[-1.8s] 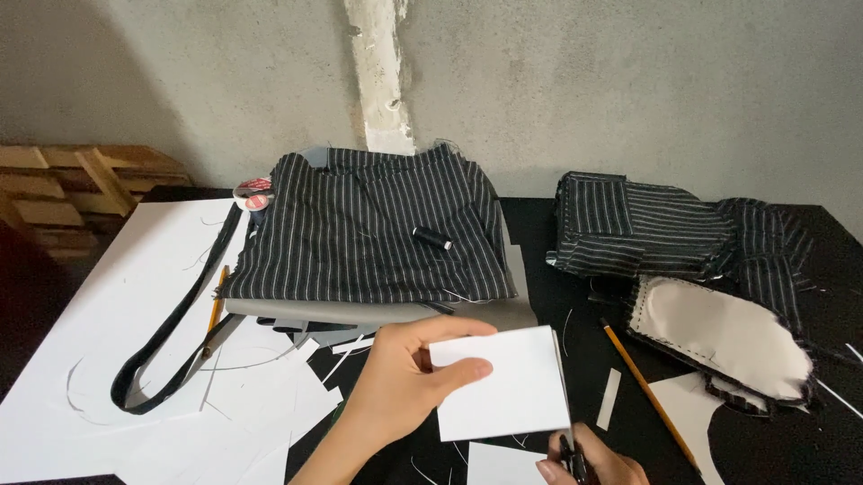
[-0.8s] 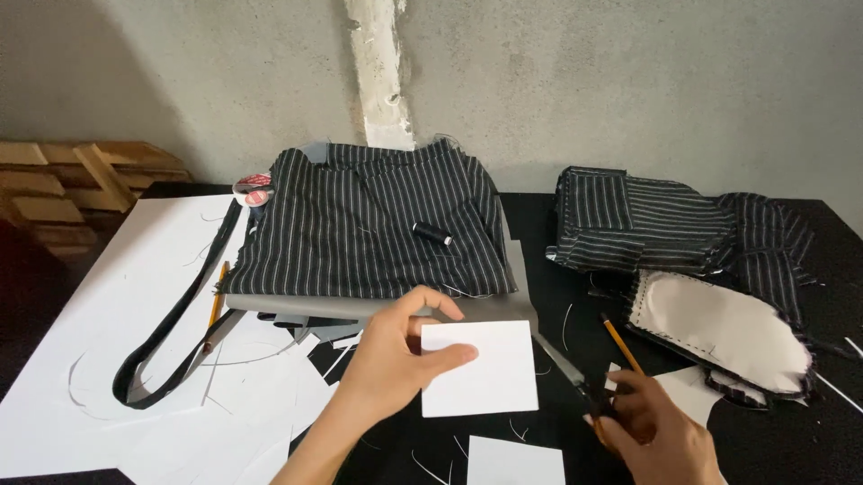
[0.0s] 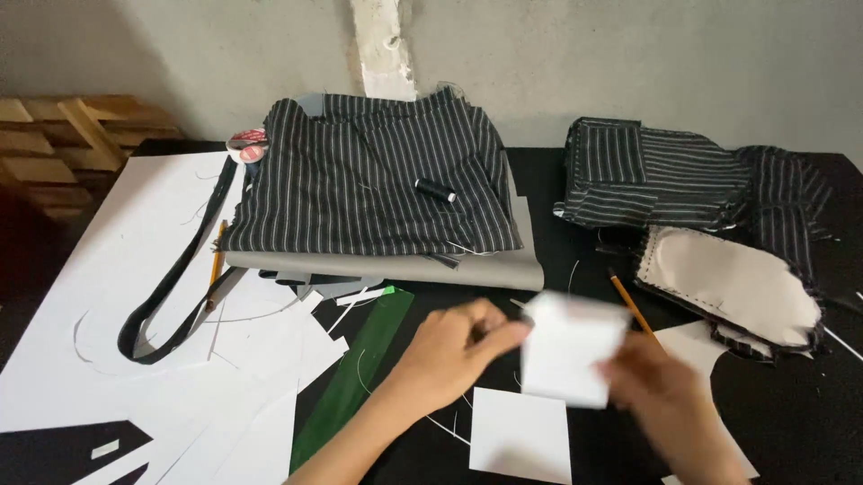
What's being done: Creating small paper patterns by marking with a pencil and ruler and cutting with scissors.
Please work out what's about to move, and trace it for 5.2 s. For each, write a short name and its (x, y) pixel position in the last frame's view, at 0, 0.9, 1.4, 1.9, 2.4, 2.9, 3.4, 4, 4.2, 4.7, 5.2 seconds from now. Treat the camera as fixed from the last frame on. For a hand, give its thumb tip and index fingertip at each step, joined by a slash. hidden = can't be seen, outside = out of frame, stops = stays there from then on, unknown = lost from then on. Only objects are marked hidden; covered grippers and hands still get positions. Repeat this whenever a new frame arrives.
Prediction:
small white paper rectangle: (572, 352) (617, 315) (567, 336) (550, 362) (551, 368) (552, 375) (549, 375) (556, 364) (561, 373) (613, 361) (579, 354)
small white paper rectangle: (520, 435) (535, 329) (563, 349) (554, 364) (551, 372) (551, 380) (553, 377) (559, 366) (563, 373) (619, 359) (586, 353)
left hand: (538, 350)/(515, 354) (498, 348)/(498, 346) (517, 369)/(532, 323) (513, 371)/(539, 334) (515, 368)/(534, 361) (513, 388)/(545, 373) (518, 377)/(549, 335) (499, 362)/(549, 346) (495, 359)/(558, 350) (561, 378)/(564, 382) (541, 370)/(522, 380)
right hand: (601, 373)/(595, 363) (635, 340)/(635, 339) (595, 360)/(589, 357) (575, 370)/(569, 339) (577, 370)/(572, 328) (571, 375)/(561, 340) (593, 371)/(590, 336) (569, 373)/(571, 365) (571, 376)/(564, 363) (665, 378)/(630, 358) (658, 360)/(640, 314)

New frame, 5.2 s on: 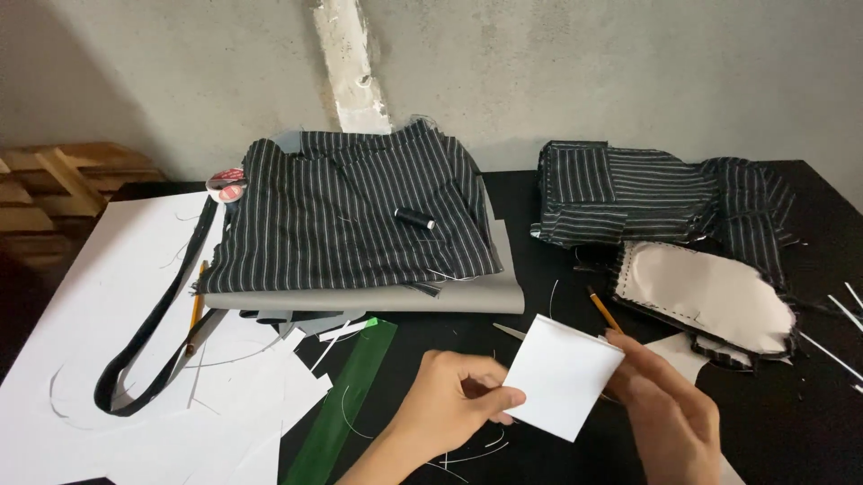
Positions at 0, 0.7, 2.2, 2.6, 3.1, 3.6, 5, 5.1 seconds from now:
small white paper rectangle: (561, 377) (544, 416) (555, 375) (549, 372) (548, 373) (549, 380) (519, 380) (507, 381)
small white paper rectangle: (561, 379) (544, 416) (555, 375) (549, 372) (548, 373) (549, 380) (519, 380) (507, 381)
left hand: (524, 396)/(506, 408) (526, 394)/(533, 347) (520, 377)/(521, 341) (510, 372)/(516, 337) (509, 370)/(514, 339) (505, 369)/(511, 341) (489, 406)/(491, 399) (479, 404)/(474, 405)
right hand: (637, 379)/(618, 333) (583, 382)/(573, 373) (600, 366)/(593, 366) (591, 374)/(594, 352) (591, 379)/(600, 344) (584, 428)/(589, 336) (547, 408)/(545, 383) (532, 422)/(530, 387)

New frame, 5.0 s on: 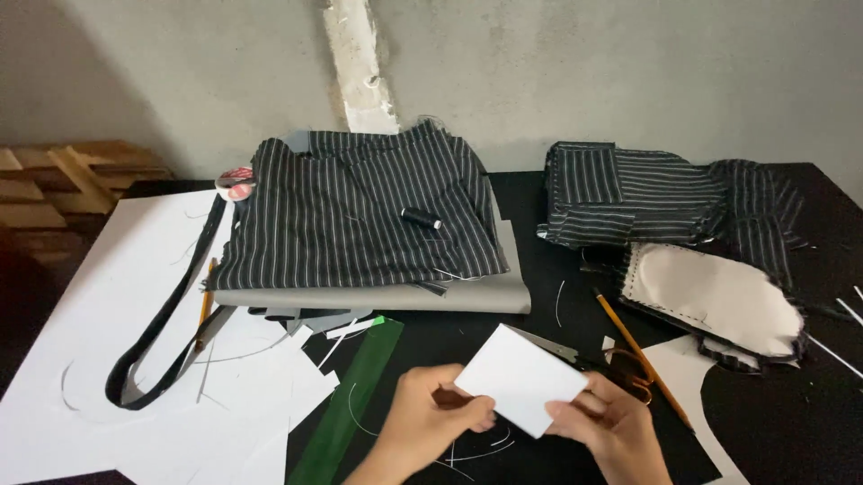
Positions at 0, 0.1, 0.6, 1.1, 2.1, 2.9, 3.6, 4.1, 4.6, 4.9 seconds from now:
small white paper rectangle: (522, 380) (510, 380) (508, 417) (501, 420) (478, 401) (540, 424) (502, 433) (502, 441) stops
small white paper rectangle: (522, 380) (510, 380) (508, 417) (501, 420) (478, 401) (464, 393) (502, 433) (502, 441) stops
left hand: (491, 405)/(493, 399) (481, 403)/(476, 404) (477, 418)/(480, 417) (471, 420)/(475, 420) (442, 398)/(448, 395) (442, 397)/(445, 389) (471, 431)/(462, 356) (473, 445)/(472, 378) stops
right hand: (550, 408)/(547, 383) (534, 422)/(532, 387) (521, 400)/(509, 400) (519, 404)/(506, 404) (522, 428)/(494, 411) (566, 399)/(555, 371) (543, 406)/(537, 356) (537, 414)/(532, 374) (539, 410)/(533, 377) (539, 410)/(536, 365)

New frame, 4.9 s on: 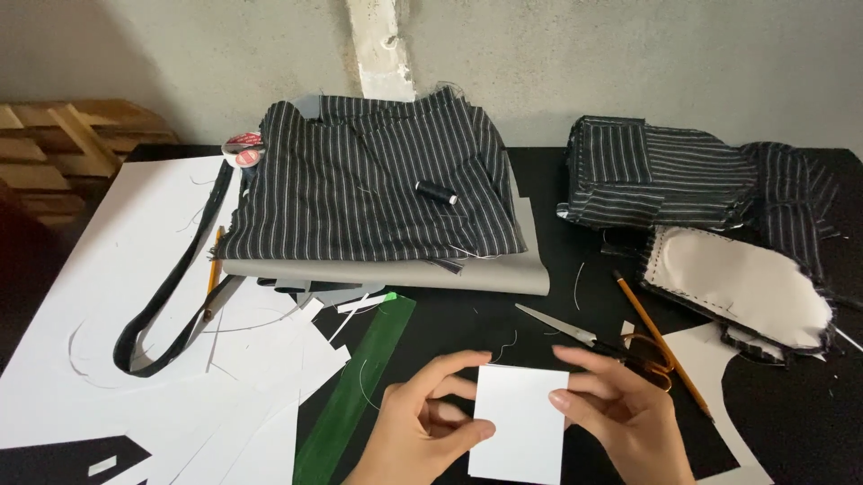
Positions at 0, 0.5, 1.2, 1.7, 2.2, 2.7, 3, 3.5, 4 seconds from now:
small white paper rectangle: (519, 424) (522, 433) (491, 388) (508, 387) (495, 373) (494, 383) (498, 389) (501, 383) (506, 384)
small white paper rectangle: (519, 424) (522, 433) (491, 388) (508, 387) (495, 373) (494, 383) (498, 389) (501, 383) (506, 384)
left hand: (491, 429)/(490, 358) (497, 435)/(497, 372) (447, 364)/(448, 344) (473, 390)/(470, 373) (461, 381)/(465, 364) (467, 391)/(470, 363) (471, 398)/(463, 326) (462, 393)/(481, 359) (464, 393)/(480, 360)
right hand: (556, 395)/(554, 349) (549, 398)/(543, 378) (525, 431)/(524, 432) (530, 404)/(527, 370) (525, 389)/(519, 363) (529, 391)/(528, 367) (531, 396)/(544, 329) (527, 400)/(523, 353) (526, 397)/(520, 379)

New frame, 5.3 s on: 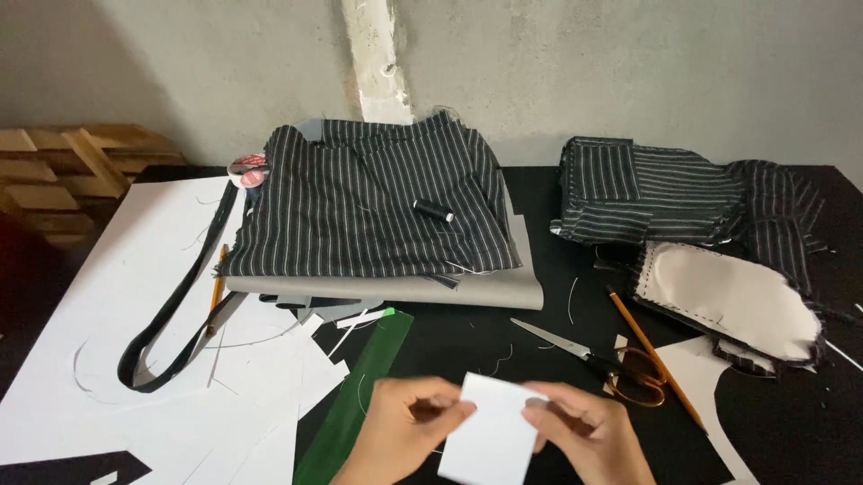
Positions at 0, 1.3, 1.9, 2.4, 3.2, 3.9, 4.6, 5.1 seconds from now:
small white paper rectangle: (492, 432) (503, 382) (502, 383) (477, 375) (493, 399) (494, 396) (495, 389) (470, 367)
small white paper rectangle: (492, 432) (503, 382) (502, 383) (477, 375) (493, 399) (494, 396) (495, 389) (470, 367)
left hand: (474, 409)/(476, 404) (463, 387)/(456, 349) (470, 388)/(442, 334) (461, 390)/(432, 324) (479, 408)/(465, 357) (478, 404)/(444, 351) (478, 402)/(440, 345) (450, 383)/(413, 333)
right hand: (528, 415)/(513, 392) (552, 382)/(547, 378) (547, 384)/(542, 380) (555, 405)/(550, 366) (523, 449)/(537, 342) (527, 448)/(544, 349) (523, 439)/(547, 339) (595, 378)/(610, 329)

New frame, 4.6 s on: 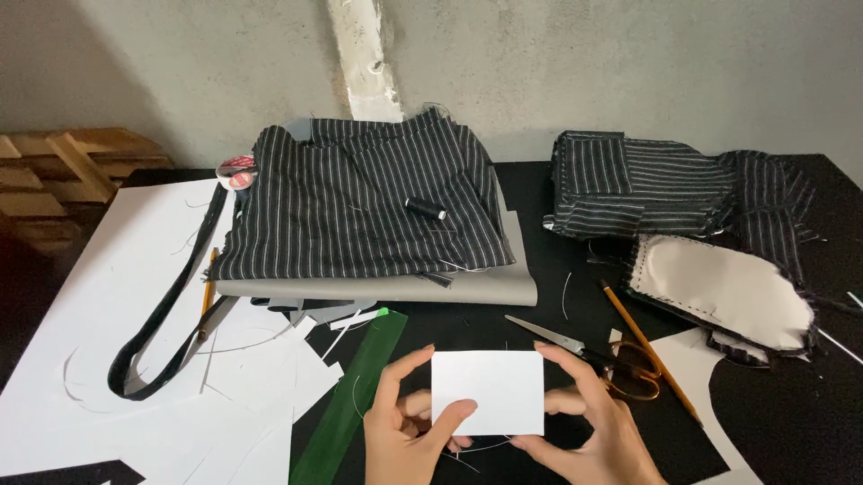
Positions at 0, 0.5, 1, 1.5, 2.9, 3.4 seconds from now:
scissors with black and amber handles: (593, 354) (593, 354) (594, 356) (590, 351) (550, 385) (562, 358)
small white paper rectangle: (488, 392) (462, 371) (455, 366) (460, 373) (461, 369) (433, 346)
small white paper rectangle: (488, 392) (462, 371) (455, 366) (460, 373) (461, 369) (433, 346)
left hand: (471, 406)/(432, 348) (443, 387)/(405, 337) (435, 382)/(393, 337) (443, 403)/(405, 377) (443, 385)/(412, 394) (415, 361)/(412, 346)
right hand: (517, 441)/(540, 339) (588, 377)/(603, 327) (628, 388)/(615, 347) (617, 380)/(601, 344) (545, 408)/(528, 398) (578, 401)/(573, 343)

